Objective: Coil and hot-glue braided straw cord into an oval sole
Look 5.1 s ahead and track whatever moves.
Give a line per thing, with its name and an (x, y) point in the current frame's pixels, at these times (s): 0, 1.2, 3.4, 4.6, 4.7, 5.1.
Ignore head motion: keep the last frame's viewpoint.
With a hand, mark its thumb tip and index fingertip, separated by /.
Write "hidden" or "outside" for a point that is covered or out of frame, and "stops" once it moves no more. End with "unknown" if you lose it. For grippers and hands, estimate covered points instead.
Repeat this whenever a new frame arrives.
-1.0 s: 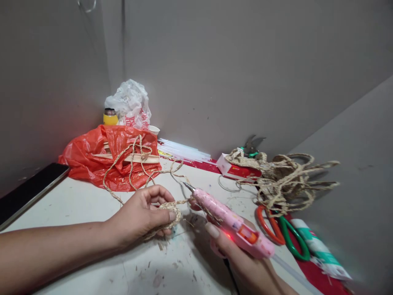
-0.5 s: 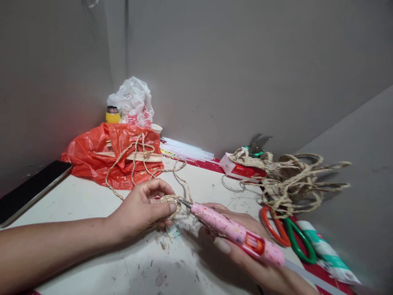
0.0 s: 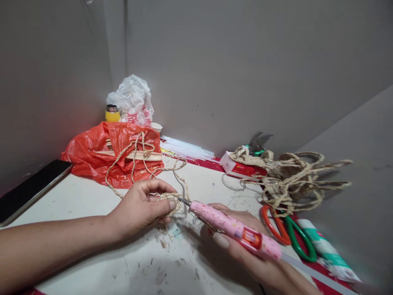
pink hot glue gun: hidden (239, 231) (237, 239) (235, 254) (234, 255) (172, 252)
oval sole of coiled braided straw cord: (167, 204) (165, 204) (163, 202) (161, 201) (156, 193) (157, 187)
left hand: (181, 202)/(173, 196) (180, 200)/(173, 194) (178, 194)/(171, 189) (176, 191)/(169, 187) (172, 184)/(166, 179) (169, 186)/(164, 176)

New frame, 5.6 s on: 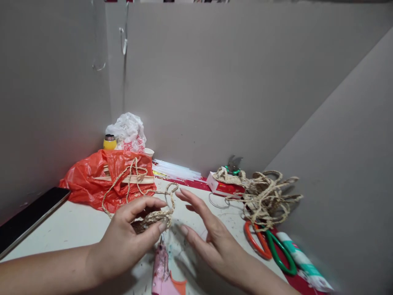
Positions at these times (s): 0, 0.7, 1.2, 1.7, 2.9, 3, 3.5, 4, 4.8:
oval sole of coiled braided straw cord: (154, 220) (147, 217) (148, 209) (150, 205) (152, 211) (150, 213) (152, 233) (148, 236) (165, 198)
left hand: (162, 222)/(164, 207) (160, 218)/(165, 210) (158, 208)/(158, 199) (157, 202)/(154, 194) (161, 204)/(157, 200) (161, 206)/(158, 200) (162, 202)/(162, 202) (161, 216)/(157, 214) (157, 190)/(156, 192)
right hand: (187, 227)/(183, 193) (181, 225)/(170, 216) (169, 219)/(167, 215) (167, 221)/(161, 209) (162, 215)/(169, 209) (161, 215)/(169, 211) (160, 216)/(162, 220) (161, 213)/(161, 217) (165, 208)/(167, 203)

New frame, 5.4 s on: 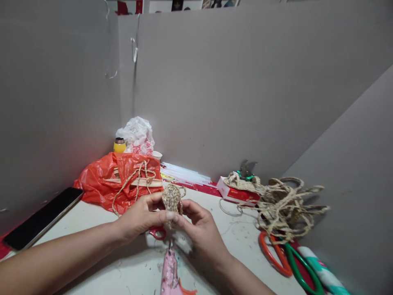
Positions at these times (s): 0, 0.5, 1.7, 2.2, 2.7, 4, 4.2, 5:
pink hot glue gun: (171, 277) (171, 277) (171, 277) (171, 277) (171, 277) (206, 244) (212, 238) (212, 210)
oval sole of coiled braided straw cord: (171, 203) (159, 201) (116, 160) (82, 141) (144, 185) (161, 237) (172, 237) (161, 207)
left hand: (176, 214)/(179, 205) (171, 203)/(169, 202) (118, 150)/(122, 147) (85, 132)/(77, 125) (150, 182)/(149, 177) (172, 207)/(176, 222) (180, 218)/(183, 223) (168, 203)/(166, 201)
right hand: (171, 216)/(172, 211) (167, 225)/(165, 202) (208, 168)/(209, 165) (302, 76)/(304, 67) (216, 282)/(200, 253) unknown

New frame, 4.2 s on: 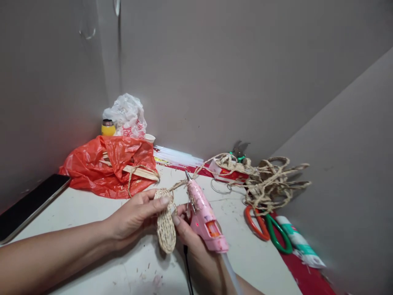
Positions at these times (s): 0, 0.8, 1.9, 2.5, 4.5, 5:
pink hot glue gun: (205, 216) (205, 190) (215, 199) (241, 183) hidden hidden
oval sole of coiled braided straw cord: (165, 220) (153, 190) (159, 203) (159, 205) (157, 206) (157, 209)
left hand: (173, 201)/(176, 205) (160, 186)/(158, 185) (165, 199)/(170, 191) (166, 202)/(168, 199) (166, 200)/(160, 207) (166, 201)/(159, 209)
right hand: (173, 214)/(175, 217) (191, 192)/(193, 198) (203, 205)/(203, 225) (217, 183)/(214, 181) unknown

